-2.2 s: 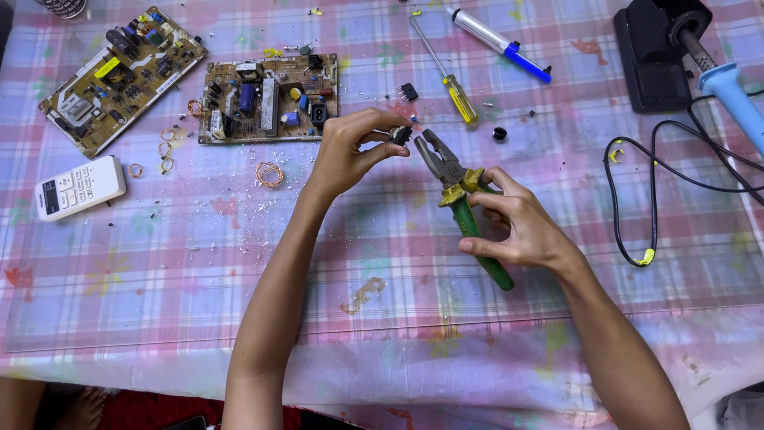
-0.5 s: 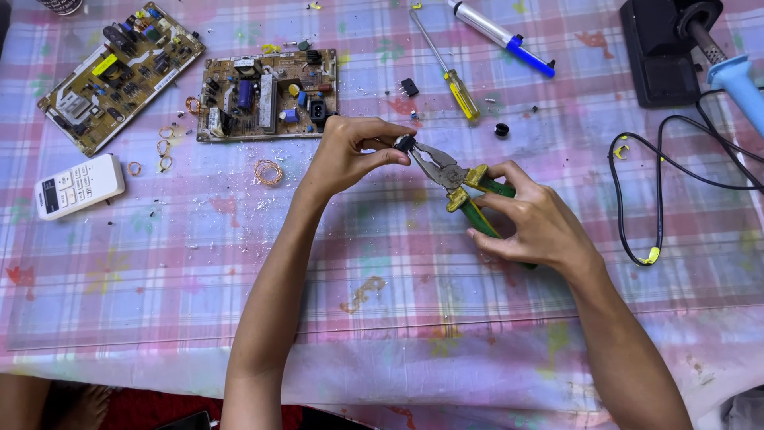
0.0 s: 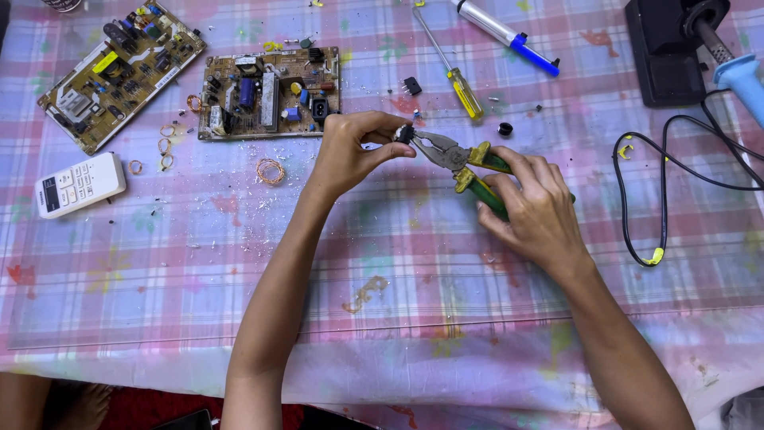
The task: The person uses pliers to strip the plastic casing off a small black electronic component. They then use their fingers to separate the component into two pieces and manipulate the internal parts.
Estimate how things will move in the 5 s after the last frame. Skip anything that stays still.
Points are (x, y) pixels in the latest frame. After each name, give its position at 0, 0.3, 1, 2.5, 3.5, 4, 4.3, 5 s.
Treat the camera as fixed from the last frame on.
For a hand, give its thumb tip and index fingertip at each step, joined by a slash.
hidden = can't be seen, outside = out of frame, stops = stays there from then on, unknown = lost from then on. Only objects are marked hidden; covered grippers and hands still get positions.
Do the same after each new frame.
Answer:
green and yellow pliers: (470, 166) (478, 171) (507, 163) (509, 189) (501, 171) (486, 163) (480, 166) (550, 125)
small black component with pins and copper coil: (405, 134) (411, 138) (435, 145) (437, 173) (429, 147) (419, 130) (398, 110) (410, 112)
left hand: (414, 150)/(410, 123) (424, 156)/(418, 125) (448, 162)/(441, 132) (441, 192)/(447, 162) (432, 157)/(437, 132) (428, 143)/(423, 113) (410, 121)/(400, 85) (415, 127)/(410, 93)
right hand: (482, 200)/(490, 183) (480, 193)/(502, 169) (506, 174)/(525, 138) (507, 199)/(503, 180) (494, 198)/(506, 188) (482, 195)/(497, 184) (476, 198)/(489, 184) (533, 171)/(520, 139)

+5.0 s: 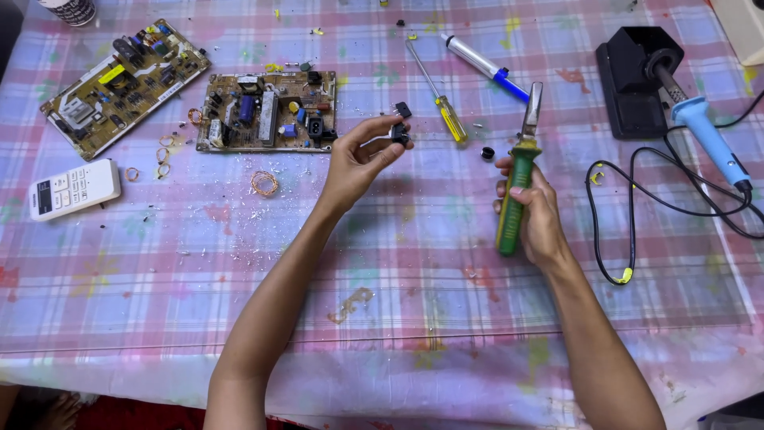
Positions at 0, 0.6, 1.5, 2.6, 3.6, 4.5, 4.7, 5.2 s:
green and yellow pliers: (524, 150) (473, 172) (465, 181) (507, 161) stops
small black component with pins and copper coil: (399, 134) (389, 125) (396, 133) (377, 126) (414, 149) (432, 168) (433, 170) (435, 177)
left hand: (404, 147)/(399, 117) (380, 131)/(388, 107) (392, 143)/(396, 113) (387, 135)/(372, 119) (418, 156)/(411, 138) (432, 169)/(438, 157) (434, 173)/(439, 161) (432, 172)/(443, 168)
right hand: (511, 192)/(500, 163) (476, 239)/(452, 174) (481, 242)/(445, 183) (476, 172)/(483, 158) (427, 161)/(429, 146) (447, 162)/(451, 162) (448, 163)/(449, 163) (448, 166)/(446, 166)

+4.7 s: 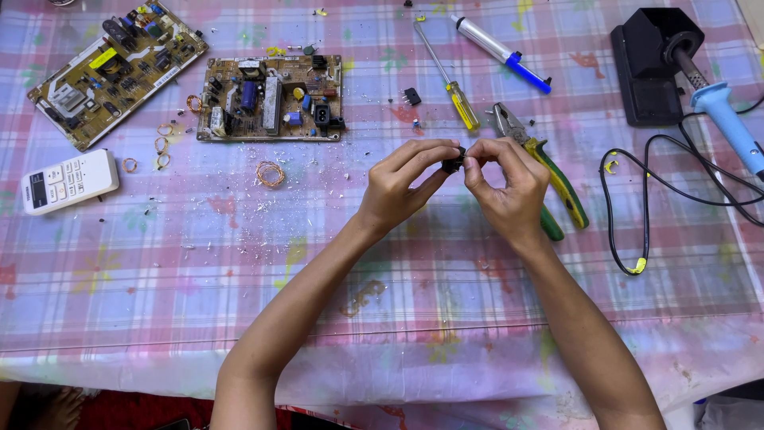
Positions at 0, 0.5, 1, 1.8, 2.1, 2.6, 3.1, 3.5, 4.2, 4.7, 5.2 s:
small black component with pins and copper coil: (452, 160) (454, 167) (461, 167) (446, 151) (456, 159) (455, 162) (467, 157) (472, 168) (445, 186) (443, 190) (443, 199)
left hand: (453, 163)/(461, 151) (452, 162)/(465, 158) (452, 161)/(466, 155) (453, 158)/(455, 137) (458, 164)/(464, 145) (460, 166)/(468, 150) (463, 172)/(470, 155) (454, 159)/(463, 144) (439, 173)/(447, 166) (437, 178)/(440, 175) (440, 187)/(440, 184)
right hand: (468, 153)/(469, 153) (467, 155)/(465, 156) (478, 150)/(464, 153) (477, 149)/(483, 133) (472, 154)/(481, 138) (466, 157)/(478, 141) (471, 155)/(488, 134) (481, 170)/(494, 161) (456, 183)/(459, 163) (457, 189)/(456, 170) (454, 193)/(454, 172)

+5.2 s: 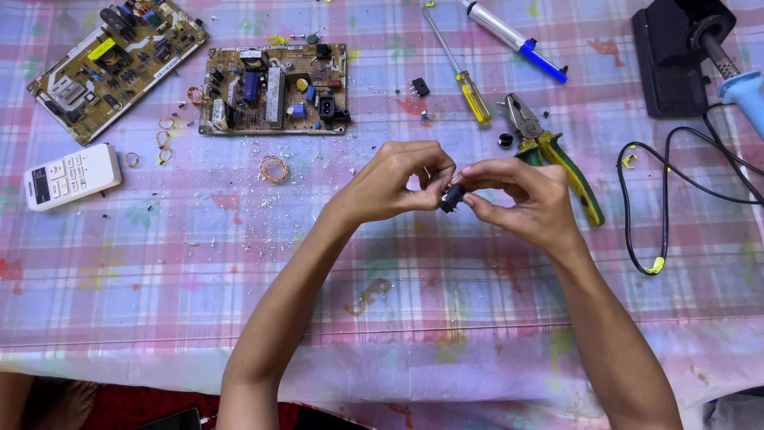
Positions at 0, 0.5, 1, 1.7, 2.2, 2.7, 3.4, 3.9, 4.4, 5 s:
small black component with pins and copper coil: (451, 197) (465, 174) (454, 190) (450, 198) (451, 199) (472, 163) (473, 141) (479, 133) (478, 155) (454, 174)
tiny black fragment: hidden hidden hidden hidden hidden hidden hidden hidden (444, 134) (445, 160)
left hand: (448, 185)/(449, 181) (451, 159)/(465, 156) (448, 178)/(453, 174) (448, 184)/(451, 178) (447, 187)/(447, 184) (452, 160)/(453, 154) outside outside (432, 140)/(434, 126) (439, 166)/(441, 152)
right hand: (464, 191)/(464, 170) (474, 174)/(484, 156) (469, 186)/(470, 167) (465, 194)/(468, 170) (463, 195)/(464, 169) (477, 162)/(485, 155) (477, 151)/(494, 133) (481, 143)/(498, 124) (487, 156)/(491, 148) (466, 184)/(461, 181)

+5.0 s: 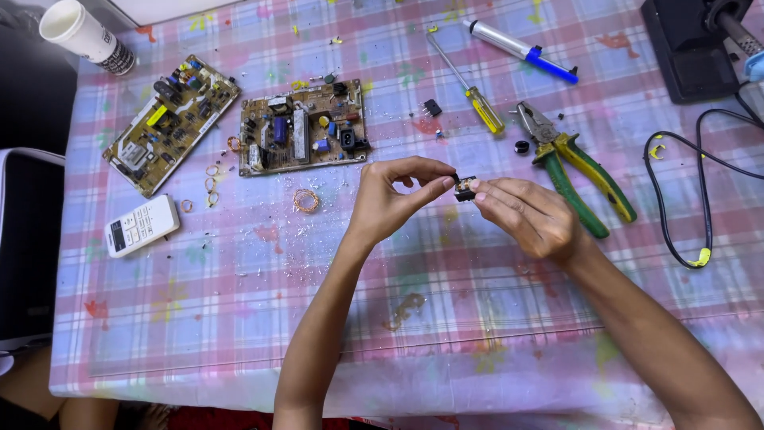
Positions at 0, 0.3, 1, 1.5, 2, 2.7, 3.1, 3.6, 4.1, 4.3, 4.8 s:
small black component with pins and copper coil: (466, 189) (464, 191) (461, 194) (463, 191) (458, 192) (490, 156) (472, 169) (457, 163) (464, 172) (463, 173) (467, 179)
tiny black fragment: (455, 177) (455, 182) (455, 182) (454, 181) (454, 179) (390, 161) stops
left hand: (453, 181)/(453, 168) (455, 185)/(455, 176) (450, 187)/(453, 185) (454, 182)/(454, 172) (449, 174)/(450, 166) (417, 153)/(412, 142) (468, 185)/(460, 160) (456, 173)/(461, 160) (469, 185)/(461, 157) (471, 185)/(466, 160) (473, 187)/(472, 166)
right hand: (478, 197)/(473, 194) (475, 205)/(470, 198) (485, 217)/(465, 206) (475, 210)/(466, 203) (473, 212)/(465, 204) (499, 159)/(510, 149) (483, 172)/(490, 166) (479, 178)/(484, 162) (487, 167)/(489, 163) (485, 169)/(487, 166) (482, 175)/(481, 173)

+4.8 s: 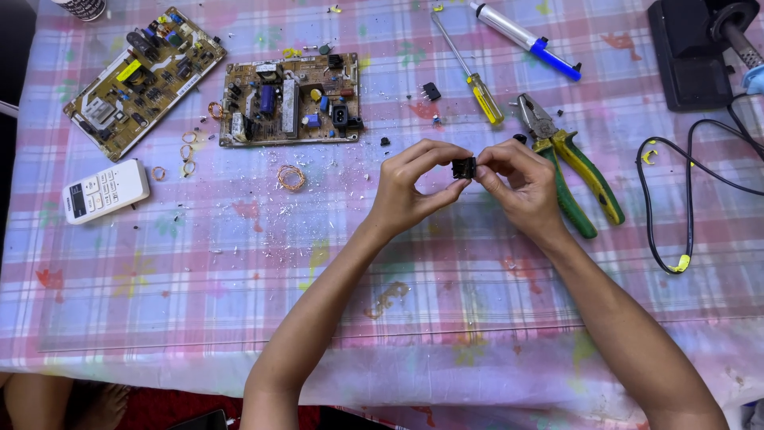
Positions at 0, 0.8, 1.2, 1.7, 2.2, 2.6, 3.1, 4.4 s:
right hand: (478, 165)/(478, 162) (484, 165)/(484, 144) (491, 159)/(492, 144) (487, 158)/(486, 142) (479, 159)/(485, 155) (487, 164)/(484, 159) (484, 167)/(487, 150) (489, 156)/(486, 157)

